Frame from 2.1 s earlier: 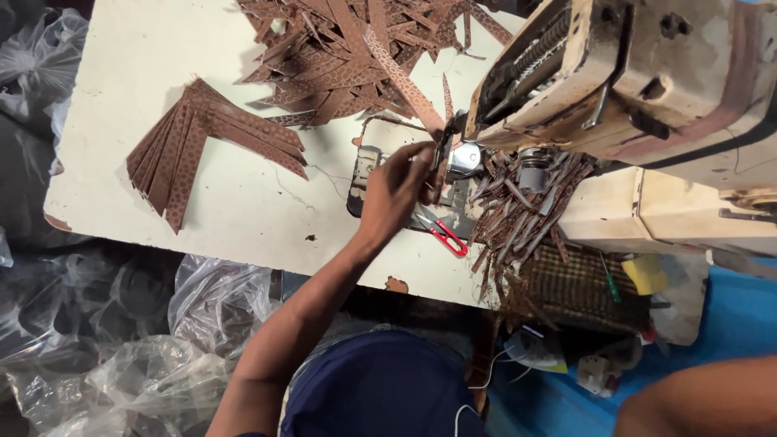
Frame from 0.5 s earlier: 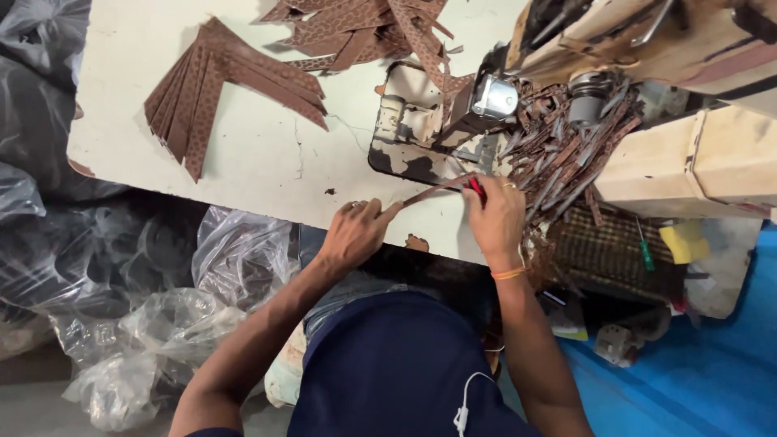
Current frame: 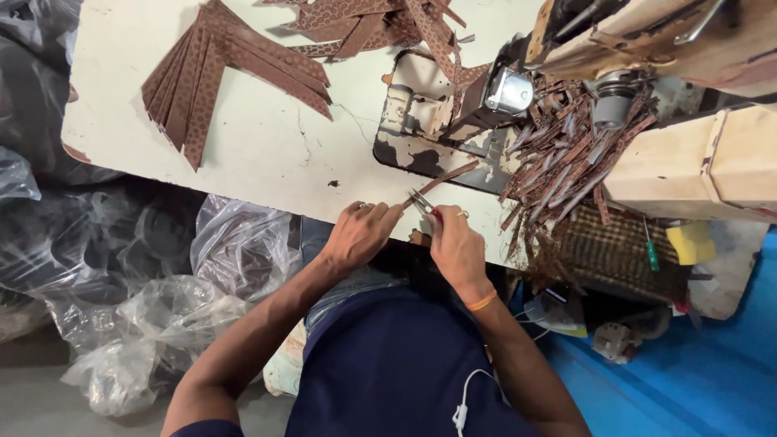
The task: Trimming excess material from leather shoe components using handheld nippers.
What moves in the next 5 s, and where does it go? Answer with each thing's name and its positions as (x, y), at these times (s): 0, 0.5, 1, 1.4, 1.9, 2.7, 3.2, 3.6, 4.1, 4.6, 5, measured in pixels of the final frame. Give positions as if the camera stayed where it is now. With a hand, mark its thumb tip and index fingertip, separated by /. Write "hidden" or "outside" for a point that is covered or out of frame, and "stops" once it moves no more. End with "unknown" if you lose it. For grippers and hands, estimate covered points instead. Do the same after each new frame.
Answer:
red-handled thread nippers: (427, 209) (419, 220) (433, 220) (434, 223) (475, 216) (495, 215) stops
thin brown leather strip: (435, 185) (438, 188) (433, 187) (435, 190) (434, 192) (432, 193) (429, 191) (401, 190) (451, 192) (441, 210) (443, 187)
V-shaped brown patterned leather piece: (218, 24) (218, 24) (218, 24) (218, 24) (218, 24) (218, 24) (218, 24) (218, 24) (233, 25) (333, 113) (444, 212)
left hand: (385, 225)/(398, 205) (381, 232)/(395, 208) (382, 230)/(397, 207) (383, 230)/(399, 208) (384, 226)/(400, 207) (379, 224)/(399, 207) (380, 221)/(397, 208) (387, 213)/(391, 210) (241, 83)/(222, 63) (306, 124)/(316, 115) (433, 207)/(437, 193)
right hand: (433, 218)/(438, 214) (440, 217)/(444, 217) (439, 221)/(442, 220) (451, 215)/(455, 213) (464, 212)/(473, 201) (443, 198)/(442, 197) (465, 179)/(467, 189) (428, 199)/(421, 202) (454, 200)/(446, 199) (446, 213)/(440, 202) (449, 226)/(438, 208)

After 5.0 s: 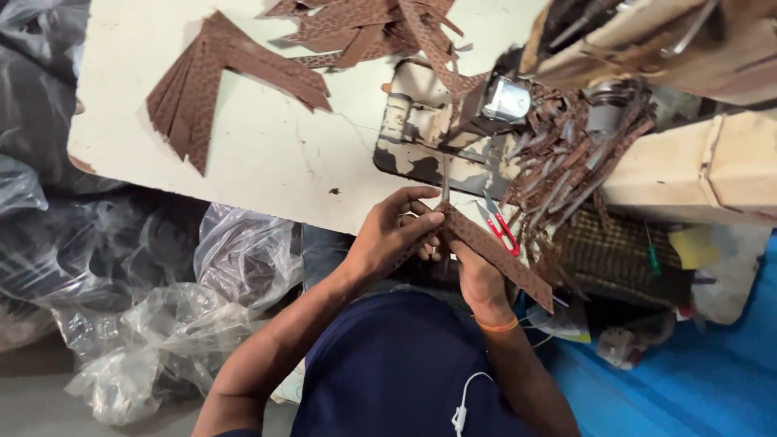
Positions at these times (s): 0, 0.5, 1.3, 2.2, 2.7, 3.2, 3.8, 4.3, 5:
thin brown leather strip: (446, 194) (433, 215) (462, 221) (466, 222) (448, 204) (483, 163) (457, 155) (455, 149) (476, 130)
V-shaped brown patterned leather piece: (447, 218) (443, 191) (461, 250) (470, 253) (461, 225) (486, 174) (488, 96) (489, 93) (492, 76)
left hand: (437, 215)/(440, 201) (429, 190)/(432, 182) (450, 248)/(452, 237) (455, 252)/(453, 240) (446, 223)/(432, 193) (474, 179)/(459, 149) (484, 101)/(477, 89) (477, 103)/(472, 83) (478, 93)/(484, 68)
right hand: (452, 233)/(441, 216) (445, 262)/(438, 251) (466, 225)/(466, 217) (473, 208)/(491, 202) (462, 229)/(463, 219) (470, 206)/(496, 161) (484, 129)/(501, 89) (485, 124)/(503, 83) (498, 98)/(511, 70)

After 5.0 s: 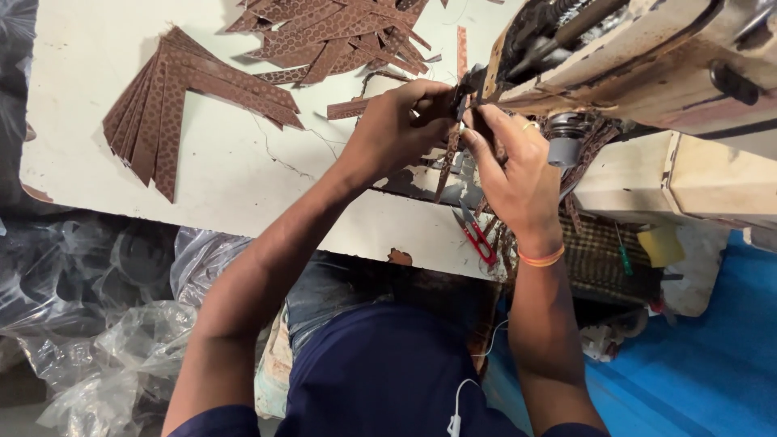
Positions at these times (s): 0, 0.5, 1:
left hand: (448, 125)/(453, 98) (454, 138)/(459, 110) (464, 152)/(443, 106)
right hand: (467, 133)/(479, 105) (515, 131)/(511, 112) (506, 121)/(506, 109)

